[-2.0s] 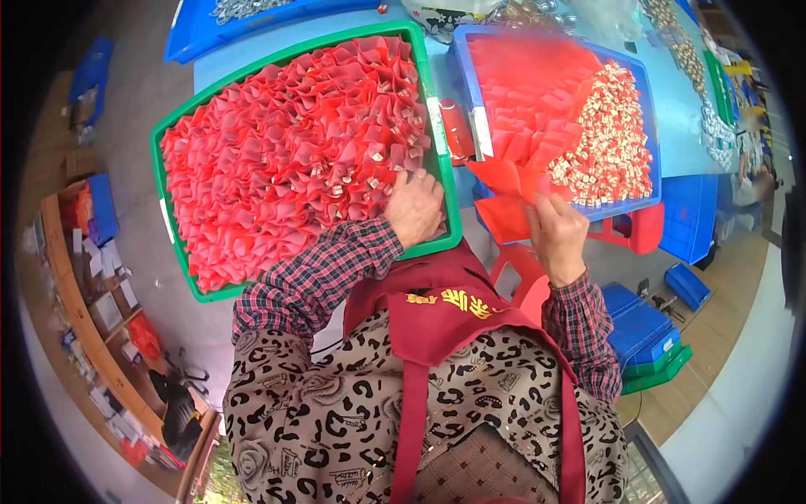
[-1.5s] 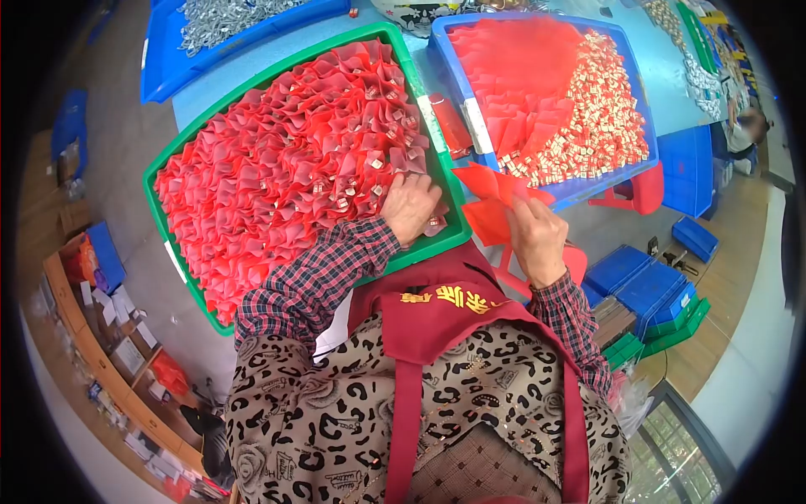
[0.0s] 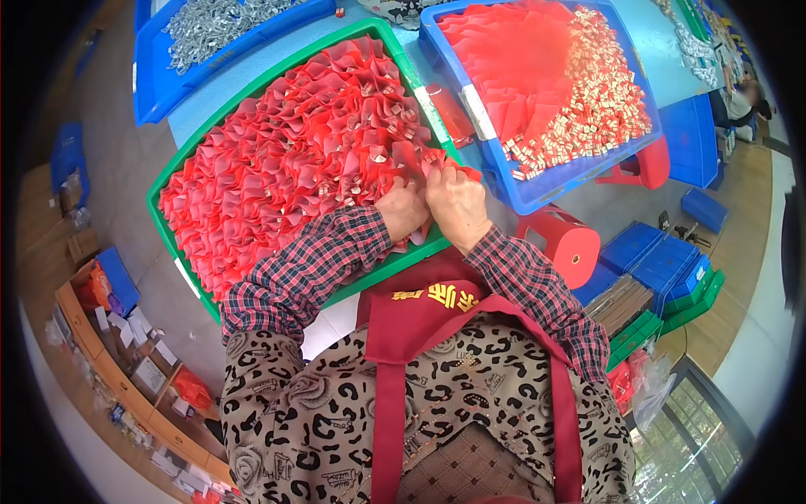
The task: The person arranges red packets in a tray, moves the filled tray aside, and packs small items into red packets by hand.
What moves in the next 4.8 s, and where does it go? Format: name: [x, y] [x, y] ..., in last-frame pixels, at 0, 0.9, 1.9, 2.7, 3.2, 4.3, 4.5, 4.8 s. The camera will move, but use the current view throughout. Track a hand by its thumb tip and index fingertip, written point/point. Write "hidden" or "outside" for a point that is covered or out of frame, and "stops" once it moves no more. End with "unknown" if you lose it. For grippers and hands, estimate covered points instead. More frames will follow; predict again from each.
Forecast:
green tray of red packets: [302, 164] [302, 164] [302, 164] [302, 164] [302, 164] [298, 196] [295, 192] [289, 187]
bunch of filled red packets: [441, 168] [444, 181] [431, 194] hidden hidden hidden hidden hidden
left hand: [420, 211]/[419, 203] [418, 211]/[416, 203] [420, 212]/[417, 208] [422, 222]/[434, 201] [414, 153]/[418, 110] [196, 286]/[199, 290] [185, 286]/[203, 289] [177, 279]/[198, 287]
right hand: [438, 181]/[438, 177] [450, 195]/[452, 191] [442, 210]/[447, 176] [460, 214]/[457, 195] [451, 203]/[443, 187] [445, 148]/[447, 146] [437, 144]/[443, 146] [431, 138]/[443, 139]

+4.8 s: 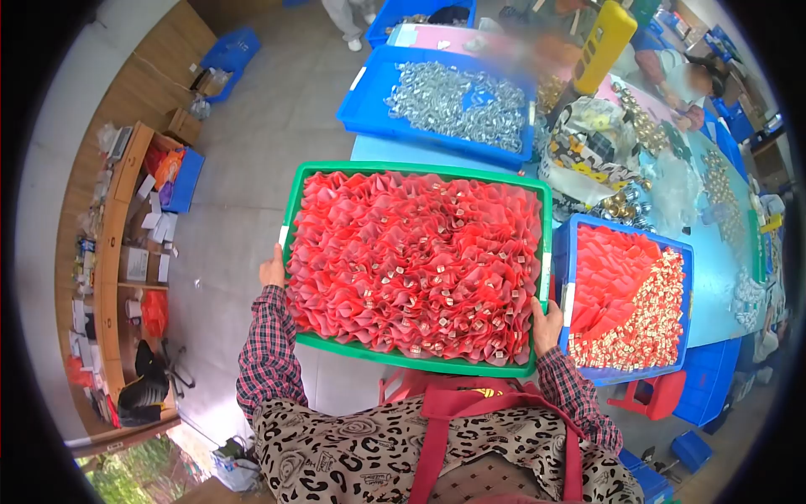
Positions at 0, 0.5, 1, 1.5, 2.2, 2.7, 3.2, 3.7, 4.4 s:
green tray of red packets: [416, 266] [410, 253] [405, 233] [407, 204] stops
left hand: [276, 243]/[279, 264] [270, 232]/[274, 251] [274, 243]/[269, 250] [450, 306]/[452, 300] [478, 298]/[475, 294] [485, 257]/[481, 259] [543, 311]/[551, 305] [640, 393]/[637, 397] unknown
right hand: [534, 300]/[537, 306] [522, 305]/[524, 306] [534, 316]/[538, 311] [546, 378]/[544, 372] [555, 370]/[553, 364] [562, 350]/[557, 345] [576, 366]/[572, 358] [595, 388]/[591, 382] [598, 394]/[594, 388]

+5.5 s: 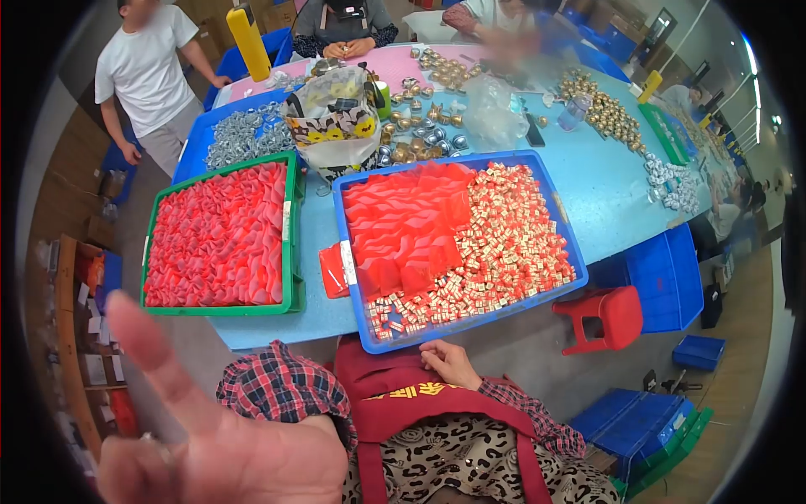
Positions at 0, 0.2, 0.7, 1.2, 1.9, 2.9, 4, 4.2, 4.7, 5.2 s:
flat stack of empty red packets: [334, 271] [334, 271] [334, 271] [334, 271] [334, 271] [334, 271] [340, 255] [343, 253] [338, 271] [331, 294]
left hand: [343, 466]/[321, 426] [423, 493]/[410, 467] [629, 432]/[651, 409] [609, 503]/[631, 495] outside/[479, 502] [340, 292]/[343, 285] [346, 266]/[329, 276] [346, 263]/[332, 269] [336, 282]/[328, 280] [326, 305]/[323, 295]
right hand: [425, 357]/[422, 352] [427, 360]/[423, 355] [435, 372]/[431, 367] [433, 388]/[431, 380] [410, 400]/[409, 395] [459, 339]/[460, 331] [474, 311]/[472, 315] [475, 312]/[473, 316] [477, 313]/[477, 316] [474, 310]/[468, 319]

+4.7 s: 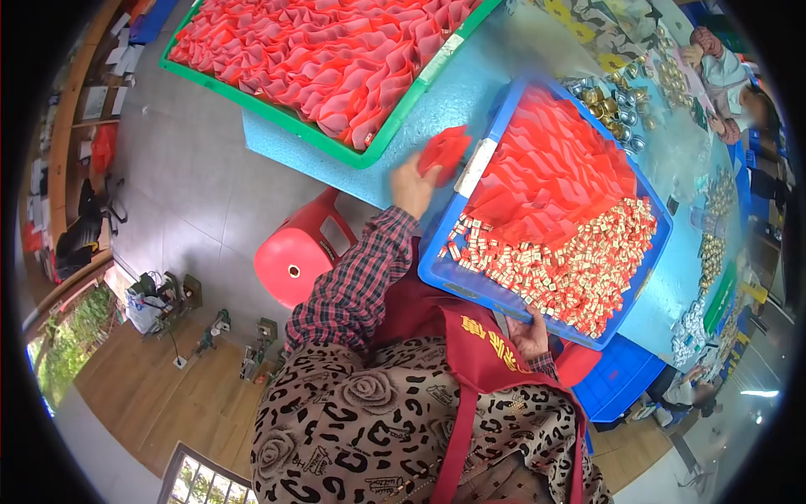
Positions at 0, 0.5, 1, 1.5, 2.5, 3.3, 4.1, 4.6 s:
flat stack of empty red packets: [445, 154] [446, 218] [530, 296] [586, 290] [648, 241] stops
left hand: [436, 170]/[427, 157] [439, 244]/[442, 223] [524, 315]/[532, 295] [596, 303]/[600, 294] [576, 290]/[578, 283] [595, 242]/[595, 233] [593, 229]/[582, 206] [591, 231]/[583, 208]
right hand: [527, 307]/[523, 306] [531, 310]/[518, 308] [532, 319]/[540, 303] [590, 309]/[600, 294] [635, 228]/[645, 215] [625, 196]/[633, 180] [627, 180]/[632, 166] [615, 203]/[626, 184]

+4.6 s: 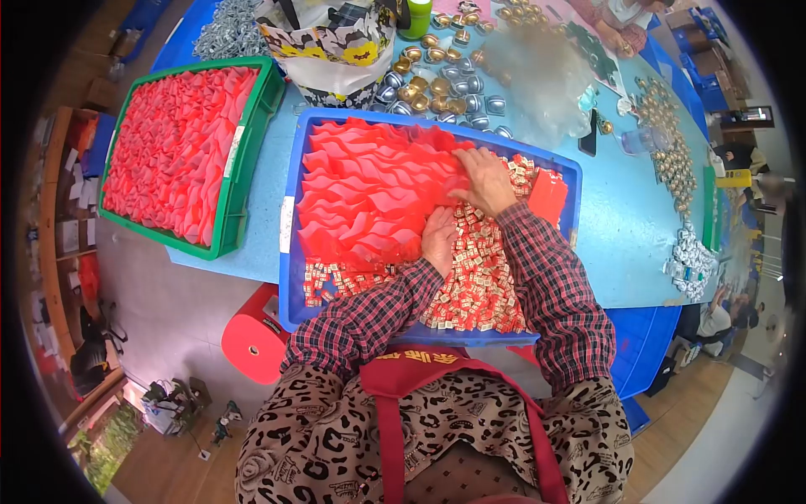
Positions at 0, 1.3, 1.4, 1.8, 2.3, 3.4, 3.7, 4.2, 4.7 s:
bunch of filled red packets: [451, 170] [470, 190] [487, 200] [459, 222] [306, 240] [221, 98] [228, 78] [221, 63] [223, 70]
left hand: [453, 225]/[444, 204] [452, 222]/[456, 212] [460, 223]/[465, 217] [268, 212]/[275, 211] [195, 127]/[200, 119] [229, 101]/[233, 97] [236, 102]/[238, 101] [234, 107]/[244, 101] [235, 113]/[248, 104]
right hand: [454, 184]/[454, 157] [495, 192]/[495, 185] [513, 200]/[515, 195] [495, 220]/[496, 213] [329, 244]/[329, 239] [233, 101]/[236, 94] [241, 74]/[245, 70] [228, 63]/[232, 60] [230, 75]/[234, 75]

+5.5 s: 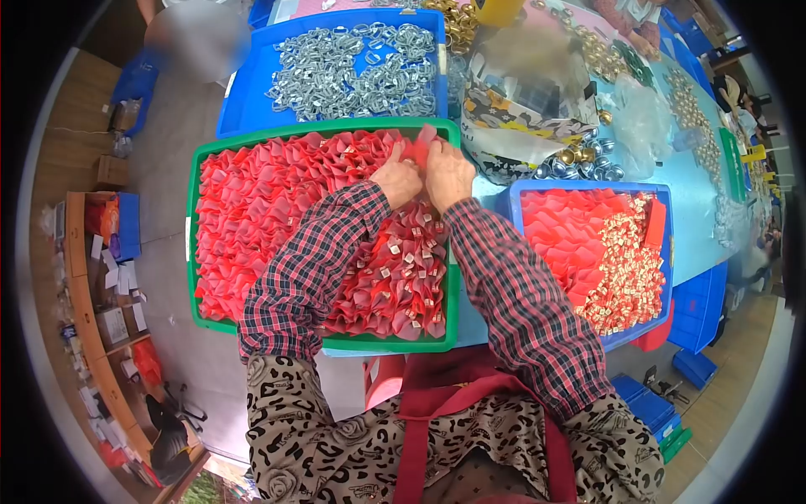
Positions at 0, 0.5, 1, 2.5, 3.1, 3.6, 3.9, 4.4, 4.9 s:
left hand: [412, 184]/[408, 183] [418, 181]/[415, 177] [416, 187]/[415, 183] [432, 217]/[442, 174] [444, 247]/[436, 199] [538, 347]/[546, 330] [583, 387]/[585, 378] [576, 382]/[580, 372] [632, 329]/[634, 321]
right hand: [431, 161]/[437, 148] [440, 183]/[439, 171] [438, 188]/[434, 178] [549, 252]/[547, 243] [594, 312]/[594, 307] [637, 314]/[635, 307] [667, 270]/[668, 267] [655, 224]/[664, 224] [665, 220]/[668, 215]

